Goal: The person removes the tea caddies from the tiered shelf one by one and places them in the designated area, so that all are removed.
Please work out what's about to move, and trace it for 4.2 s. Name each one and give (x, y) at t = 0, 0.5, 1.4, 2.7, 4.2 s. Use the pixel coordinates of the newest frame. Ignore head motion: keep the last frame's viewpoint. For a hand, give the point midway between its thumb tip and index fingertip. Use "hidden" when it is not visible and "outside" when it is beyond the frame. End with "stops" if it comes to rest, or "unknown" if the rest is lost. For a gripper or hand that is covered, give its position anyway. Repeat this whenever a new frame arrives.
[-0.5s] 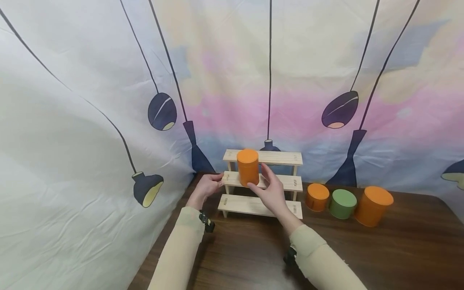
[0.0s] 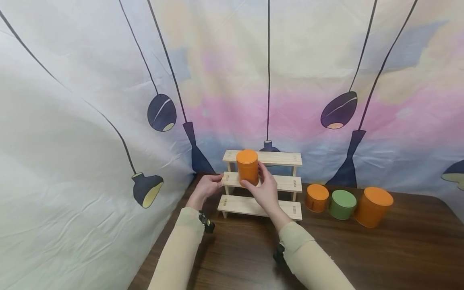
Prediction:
tall orange tea caddy: (248, 168) (248, 168) (247, 168) (282, 171) (373, 178)
right hand: (244, 171) (243, 169) (244, 170) (278, 172) (368, 180)

